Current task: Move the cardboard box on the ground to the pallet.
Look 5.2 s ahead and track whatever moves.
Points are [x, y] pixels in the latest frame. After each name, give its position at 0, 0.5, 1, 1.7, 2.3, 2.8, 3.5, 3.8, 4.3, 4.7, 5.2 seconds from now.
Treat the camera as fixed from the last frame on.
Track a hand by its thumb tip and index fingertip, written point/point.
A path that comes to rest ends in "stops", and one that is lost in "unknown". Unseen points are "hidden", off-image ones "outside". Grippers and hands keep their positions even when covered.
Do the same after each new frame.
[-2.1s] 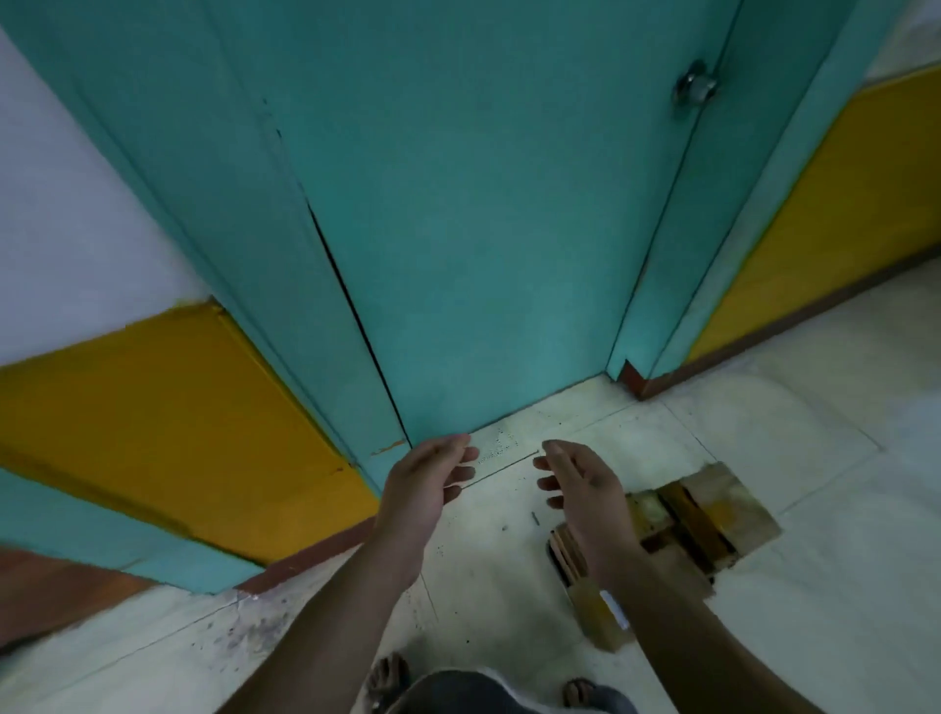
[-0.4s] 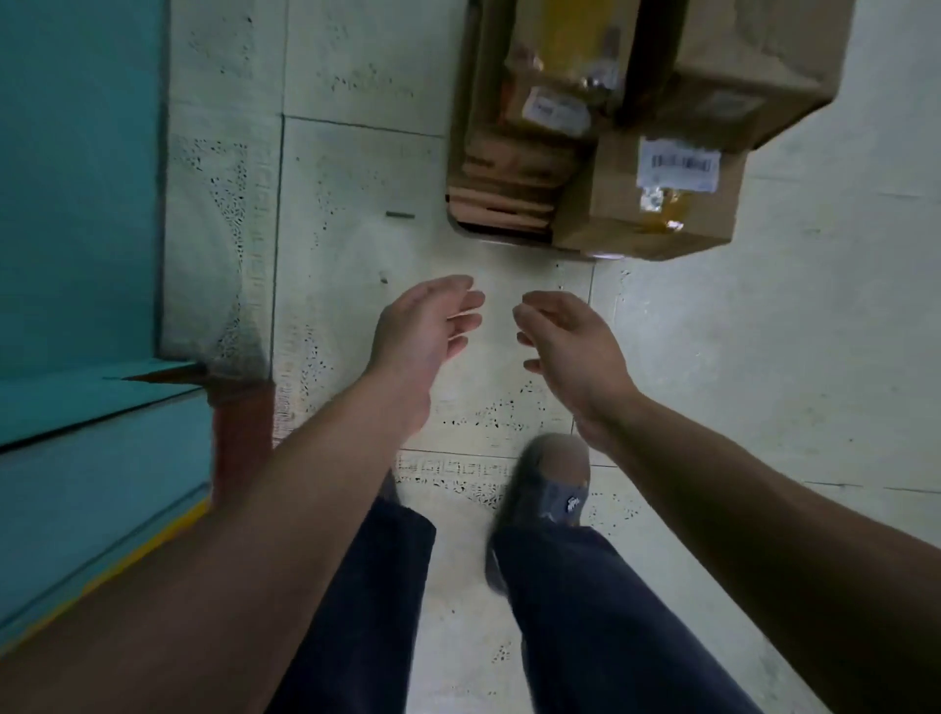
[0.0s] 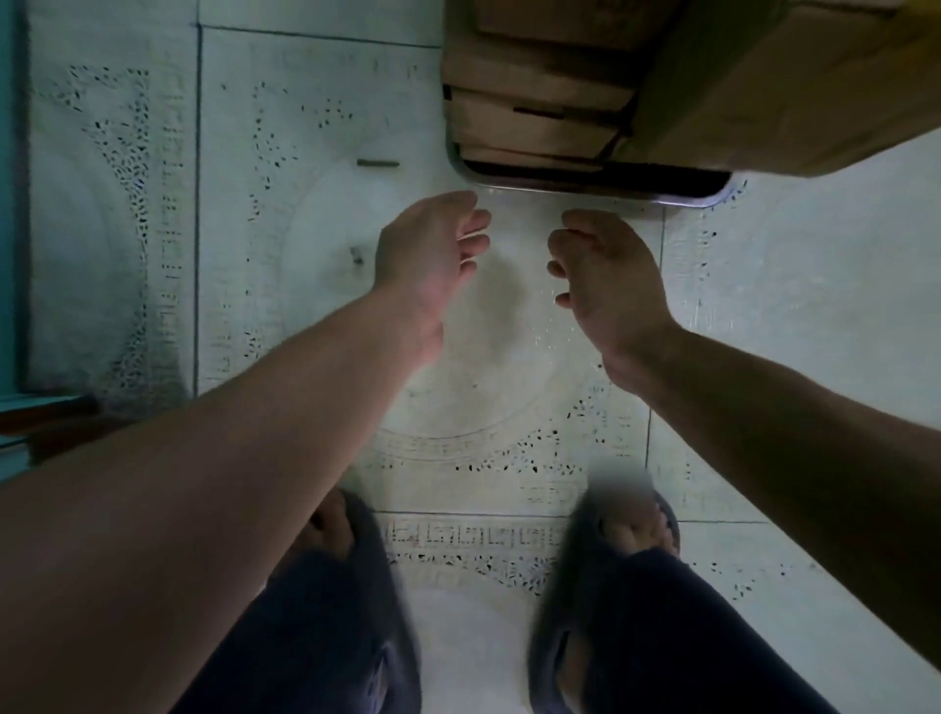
left hand: [468, 202]/[481, 201] [447, 184]/[426, 141] [464, 173]/[483, 119] [478, 158]/[483, 127] [482, 142]/[465, 118] [488, 140]/[466, 118] [505, 137]/[471, 102] [491, 135]/[447, 49] [503, 127]/[467, 63] [514, 126]/[472, 68] [498, 113]/[447, 0]
right hand: [554, 238]/[549, 223] [578, 228]/[599, 184] [568, 207]/[591, 161] [569, 208]/[603, 152] [571, 203]/[602, 153] [569, 201]/[594, 153] [579, 200]/[602, 148] [575, 198]/[604, 133] [583, 201]/[608, 141] [580, 206]/[605, 141] [577, 202]/[594, 147]

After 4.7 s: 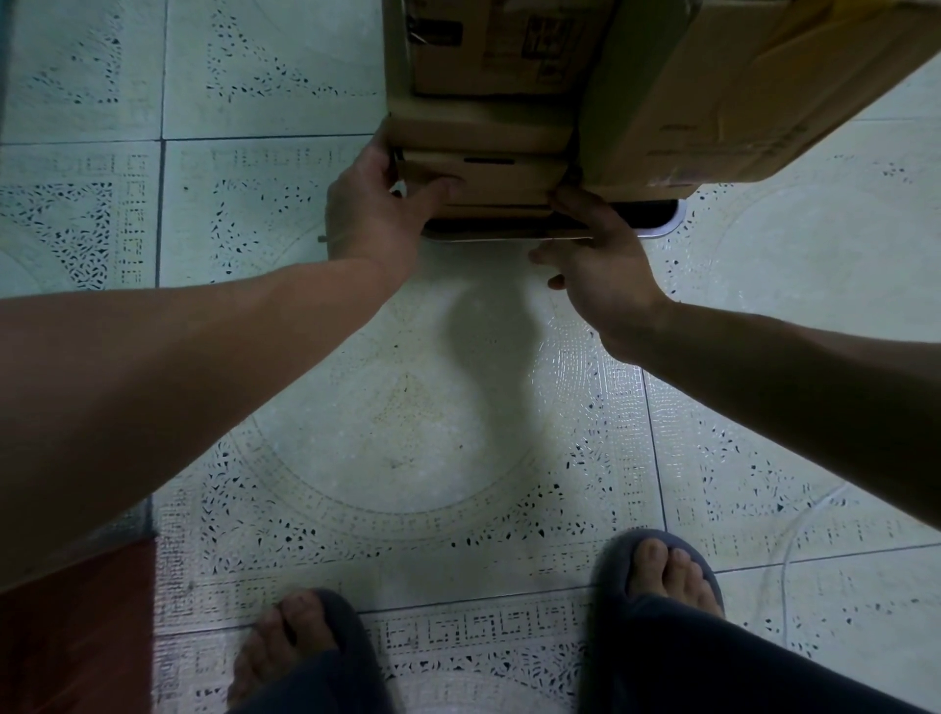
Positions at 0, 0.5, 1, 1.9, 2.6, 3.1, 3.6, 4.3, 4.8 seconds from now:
cardboard box with printed QR code and black mark: [503, 47] [503, 47] [503, 47] [503, 47] [510, 29] [538, 40] [519, 37] [490, 45] [514, 61]
flat cardboard box: [481, 125] [482, 128] [485, 132] [486, 137] [497, 155] stops
left hand: [461, 181]/[416, 139] [442, 168]/[382, 80] [431, 163]/[392, 95] [462, 127]/[411, 32] [424, 81]/[412, 27] [465, 98]/[427, 44] [442, 94]/[418, 42] [449, 145]/[390, 50] [453, 143]/[401, 69]
right hand: [539, 248]/[552, 187] [535, 241]/[541, 188] [524, 243]/[547, 175] [504, 218]/[569, 109] [495, 208]/[573, 105] [488, 232]/[560, 117] [506, 204]/[589, 107] [508, 223]/[561, 116] [529, 215]/[576, 127]

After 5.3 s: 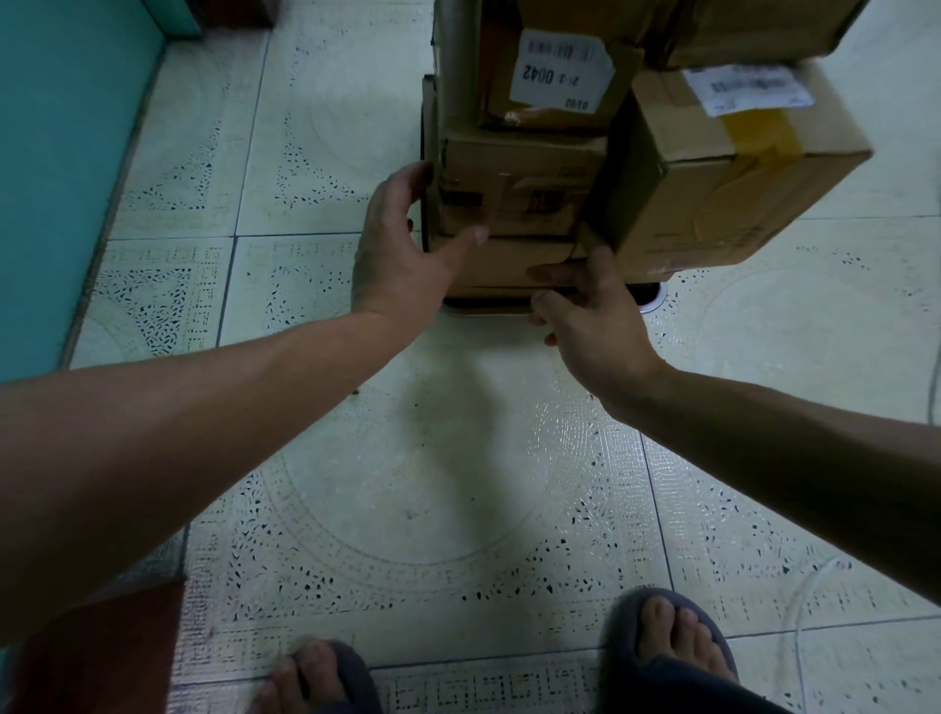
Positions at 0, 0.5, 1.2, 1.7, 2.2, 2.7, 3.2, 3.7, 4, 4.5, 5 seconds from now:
large cardboard box with barcode label: [731, 169] [731, 169] [731, 169] [731, 169] [719, 170] [720, 169] [725, 102] stops
cardboard box with printed QR code and black mark: [518, 185] [519, 184] [519, 188] [505, 189] [503, 192] [504, 196] [467, 255] [467, 255] [467, 255] hidden hidden
left hand: [481, 224]/[430, 162] [506, 124]/[449, 35] [508, 164]/[454, 84] [437, 109]/[426, 115] [440, 118]/[458, 135] [403, 151]/[425, 153] [345, 122]/[380, 156] unknown
right hand: [538, 287]/[568, 217] [561, 195]/[641, 79] [597, 235]/[614, 152] [850, 211]/[803, 221] [848, 159]/[773, 167] [850, 186]/[751, 185] outside/[878, 201] unknown

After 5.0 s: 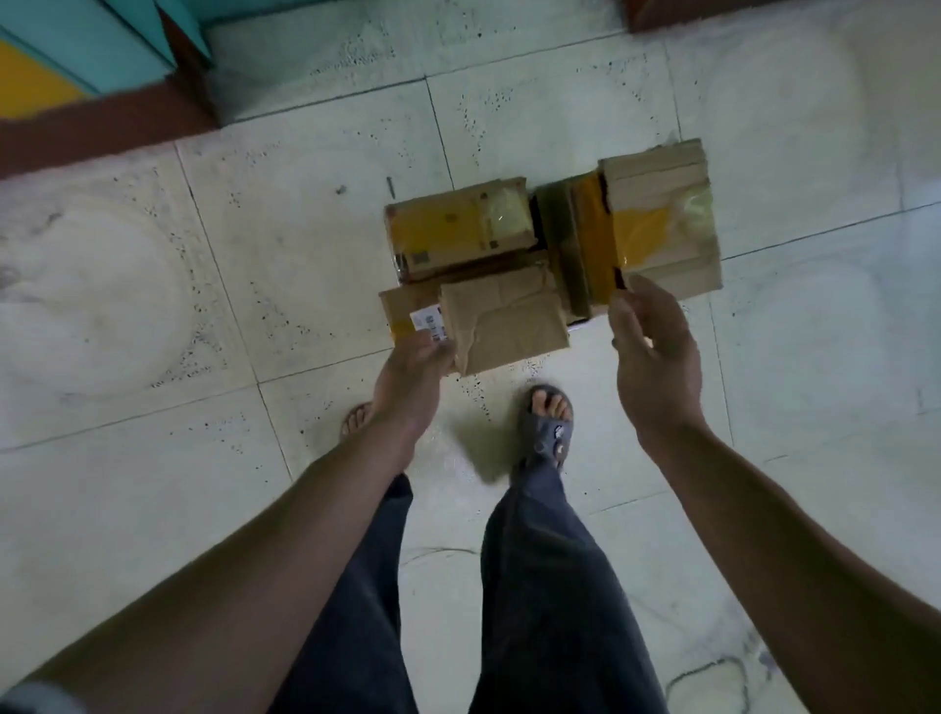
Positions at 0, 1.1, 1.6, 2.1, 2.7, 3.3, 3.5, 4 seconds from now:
narrow cardboard box with yellow tape: [460, 228] [460, 228] [456, 228] [485, 227] [492, 223] stops
plain creased cardboard box: [504, 317] [510, 306] [510, 308] [510, 308] [514, 305] [514, 302] [513, 302] [522, 304]
wide cardboard box with yellow and clear tape: [659, 224] [629, 238] [629, 242] [643, 227] stops
left hand: [453, 336]/[460, 333] [487, 322]/[491, 321] [424, 245]/[405, 245] [442, 250]/[441, 242] [474, 296]/[466, 287] [472, 271]/[437, 245] [475, 268]/[432, 251] [458, 287]/[459, 294]
right hand: [621, 299]/[618, 282] [629, 243]/[642, 234] [631, 246]/[641, 238] [648, 232]/[655, 228] [637, 235]/[647, 226] [637, 234]/[645, 228] [636, 236]/[645, 227] [663, 222]/[670, 201]

